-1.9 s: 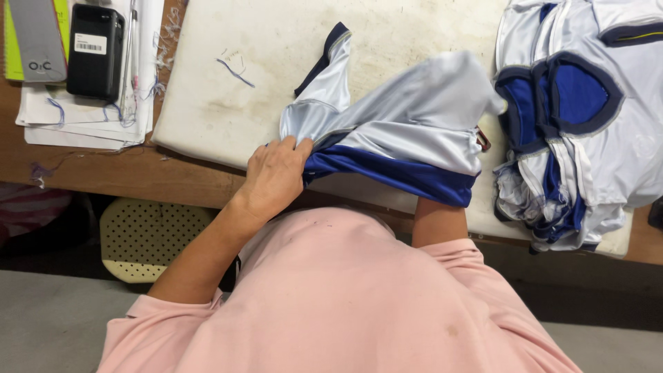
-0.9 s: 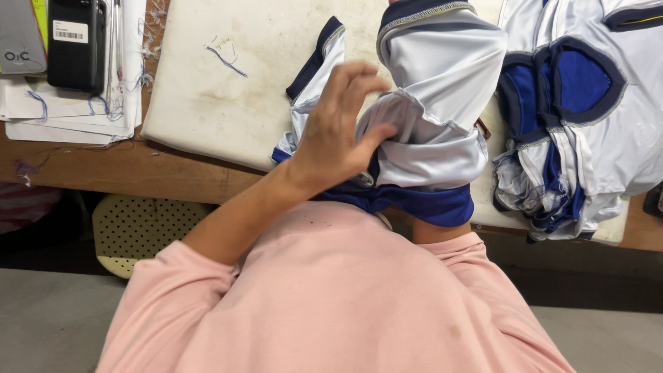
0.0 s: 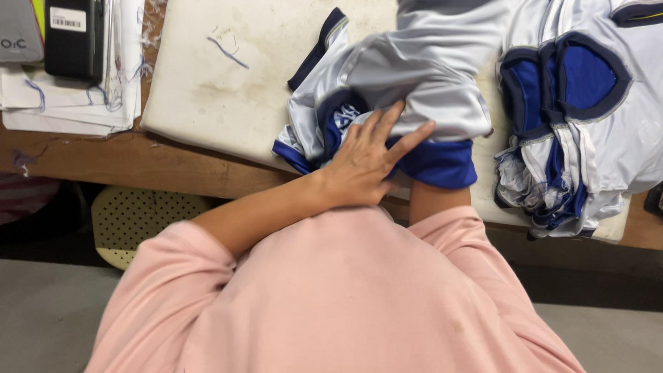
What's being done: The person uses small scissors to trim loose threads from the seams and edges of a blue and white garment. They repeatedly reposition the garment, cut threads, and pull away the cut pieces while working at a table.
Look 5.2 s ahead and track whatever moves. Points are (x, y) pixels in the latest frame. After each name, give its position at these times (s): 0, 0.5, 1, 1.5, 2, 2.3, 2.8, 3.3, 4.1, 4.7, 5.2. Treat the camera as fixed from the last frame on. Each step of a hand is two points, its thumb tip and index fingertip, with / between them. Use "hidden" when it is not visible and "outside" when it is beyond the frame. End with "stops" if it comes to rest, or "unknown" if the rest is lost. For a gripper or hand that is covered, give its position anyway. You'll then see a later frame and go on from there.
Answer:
blue and white jersey: (399, 93) (350, 83) (451, 108) (343, 138) (359, 125) (280, 70) (273, 105) (273, 93) (278, 122) (259, 101) (371, 50)
small red thread snips: (491, 134) (491, 134) (491, 134) (491, 134) (491, 134) (491, 134) (478, 111) (450, 125) (460, 157) (382, 122) (532, 87)
left hand: (383, 166)/(414, 116) (222, 116)/(243, 116) (327, 110)/(335, 90) (295, 103)/(302, 77) (309, 111)/(313, 76) (198, 72)/(197, 22) (160, 119)/(155, 94) (376, 130)/(369, 111) (354, 133)/(363, 131) (401, 58)/(391, 55) (343, 59)/(341, 17)
right hand: (417, 69)/(411, 77) (564, 66)/(556, 80) (415, 110)/(404, 118) (387, 167)/(377, 154) (372, 74)/(361, 76) (518, 15)/(497, 11) (461, 120)/(477, 100) (436, 123)/(443, 120) (430, 140)/(432, 146) (360, 106)/(376, 108) (524, 62)/(530, 60)

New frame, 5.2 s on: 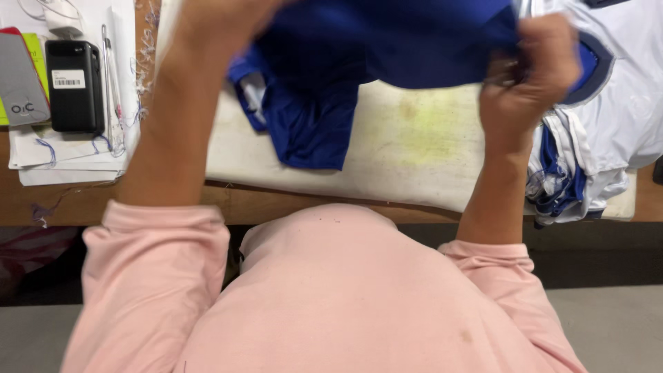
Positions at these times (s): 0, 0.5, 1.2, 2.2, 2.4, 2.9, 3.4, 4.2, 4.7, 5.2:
blue and white jersey: (342, 57) (338, 74) (336, 76) (338, 74) (339, 79) (334, 79) (337, 74) (334, 77) (332, 75) (326, 83)
small red thread snips: (504, 73) (383, 85) (353, 92) (340, 87) (372, 73) (438, 111) (469, 112) (315, 124) (399, 92) (425, 109)
left hand: (317, 69)/(310, 30) (326, 113)/(327, 66) (326, 75)/(325, 78) (327, 80)/(322, 81) (325, 95)/(319, 95) (240, 44)/(235, 49) (296, 56)/(311, 54) (288, 119)/(279, 120) (282, 90)/(287, 72) (284, 72)/(274, 68)
right hand: (494, 48)/(500, 45) (364, 84)/(363, 89) (347, 95)/(353, 85) (340, 95)/(346, 89) (359, 82)/(369, 79) (421, 107)/(425, 103) (451, 100)/(457, 97) (319, 124)/(314, 112) (387, 94)/(395, 86) (411, 110)/(413, 110)

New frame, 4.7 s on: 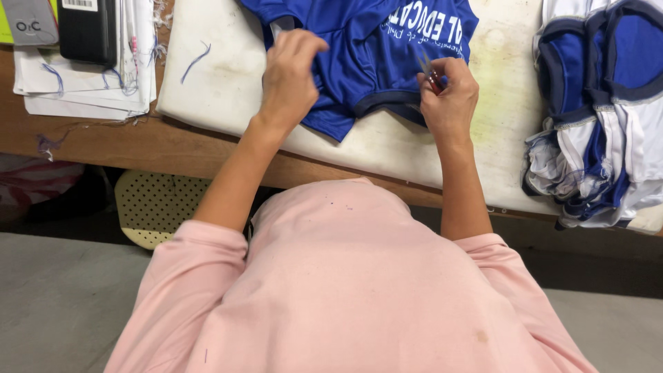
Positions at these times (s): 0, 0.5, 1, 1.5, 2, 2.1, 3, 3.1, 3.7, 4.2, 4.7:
blue and white jersey: (363, 52) (353, 59) (373, 52) (375, 57) (366, 70) (362, 67) (396, 67) (401, 65) (419, 78) (410, 69) (410, 71)
small red thread snips: (432, 78) (455, 98) (582, 113) (500, 19) (513, 99) (519, 95) (351, 85) (364, 88) (430, 75) (389, 101) (391, 98)
left hand: (306, 62)/(314, 44) (308, 43)/(299, 37) (282, 61)/(254, 46) (315, 83)/(286, 25) (280, 70)/(252, 29) (255, 57)/(234, 25) (306, 99)/(292, 70) (327, 109)/(318, 67) (380, 109)/(391, 67) (370, 90)/(373, 58) (373, 91)/(375, 59)
right hand: (418, 78)/(428, 71) (439, 98)/(442, 99) (560, 99)/(564, 93) (475, 14)/(476, 23) (500, 97)/(497, 107) (517, 95)/(512, 106) (326, 95)/(323, 81) (337, 91)/(338, 78) (403, 81)/(404, 78) (388, 102)/(391, 107) (383, 95)/(393, 100)

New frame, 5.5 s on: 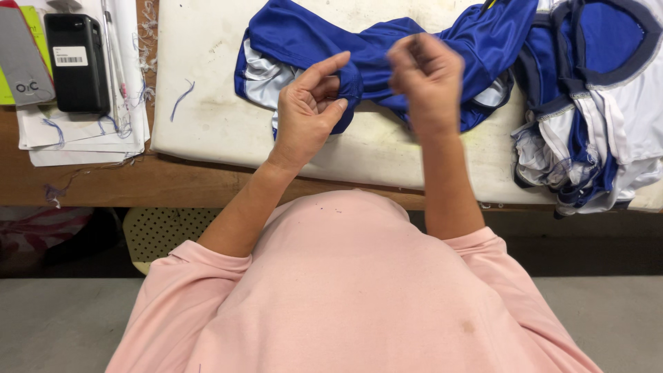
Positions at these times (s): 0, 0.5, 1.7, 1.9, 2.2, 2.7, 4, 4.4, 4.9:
blue and white jersey: (378, 62) (386, 62) (387, 63) (387, 64) (389, 62) (390, 62) (388, 60) (397, 76) (482, 101)
small red thread snips: (416, 52) (397, 105) (381, 104) (379, 101) (376, 96) (378, 98) (441, 51) (475, 118) (495, 80)
left hand: (347, 102)/(346, 53) (347, 101)/(343, 47) (350, 102)/(346, 44) (349, 103)/(347, 46) (350, 105)/(350, 48) (351, 106)/(352, 50) (352, 111)/(357, 46) (365, 139)/(375, 90) (335, 129)/(333, 146)
right hand: (399, 49)/(400, 53) (368, 101)/(379, 95) (365, 101)/(379, 108) (364, 100)/(379, 104) (361, 97)/(380, 98) (364, 94)/(381, 99) (400, 63)/(400, 64) (456, 117)/(458, 116) (494, 97)/(496, 73)

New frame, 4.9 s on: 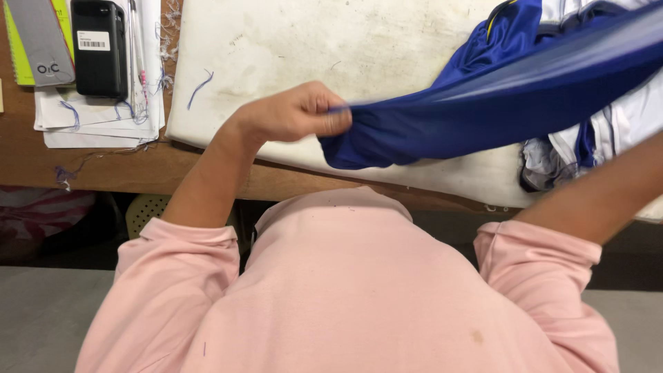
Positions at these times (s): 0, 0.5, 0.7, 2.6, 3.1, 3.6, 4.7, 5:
blue and white jersey: (487, 104) (430, 97) (422, 99) hidden outside hidden hidden hidden
small red thread snips: (501, 84) (530, 34) (576, 29) (604, 81) (524, 181) (649, 57) (373, 109) (380, 101)
inside-out white jersey with navy trim: (637, 119) (637, 119) (637, 119) outside (527, 68) hidden (335, 48) (335, 47)
left hand: (344, 121)/(341, 138) (307, 146)/(333, 129) (289, 128)/(308, 112) unknown
right hand: (498, 100)/(502, 77) (503, 52)/(488, 68) (560, 32)/(531, 59) (589, 79)/(614, 82) (486, 202)/(498, 172) (584, 40)/(608, 38) (362, 110)/(359, 92) (365, 101)/(365, 98)

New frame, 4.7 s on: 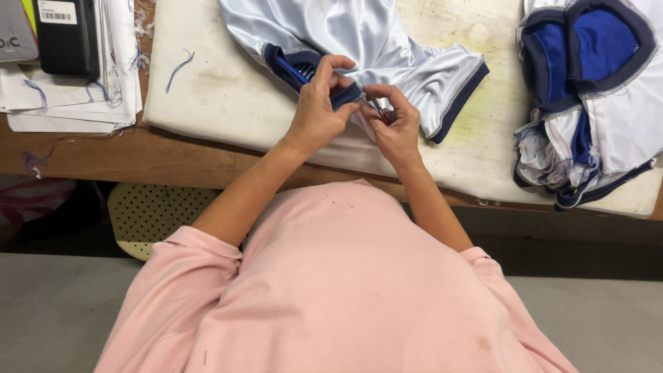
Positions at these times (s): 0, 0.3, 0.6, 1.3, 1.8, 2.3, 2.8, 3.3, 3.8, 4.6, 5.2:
small red thread snips: (381, 110) (389, 103) (401, 99) (408, 70) (386, 107) (403, 109) (501, 87) (397, 107) (382, 101) (384, 108) (395, 94)
inside-out white jersey with navy trim: (352, 57) (356, 59) (358, 60) (347, 54) (352, 51) (359, 51) (361, 82) (349, 65) (351, 60) stops
left hand: (359, 103)/(350, 62) (359, 113)/(353, 70) (360, 113)/(363, 87) (356, 109)/(373, 102) (364, 108)/(376, 84) (351, 113)/(379, 67) (331, 144)/(339, 129) (336, 96)/(346, 97) (354, 107)/(352, 102) (365, 108)/(366, 109) (365, 119)/(378, 79)
right hand: (369, 110)/(367, 92) (373, 103)/(373, 100) (387, 103)/(384, 100) (395, 82)/(393, 92) (378, 103)/(389, 108) (382, 111)/(390, 94) (486, 89)/(480, 103) (380, 111)/(379, 93) (375, 109)/(371, 104) (373, 109)/(381, 111) (388, 96)/(389, 81)

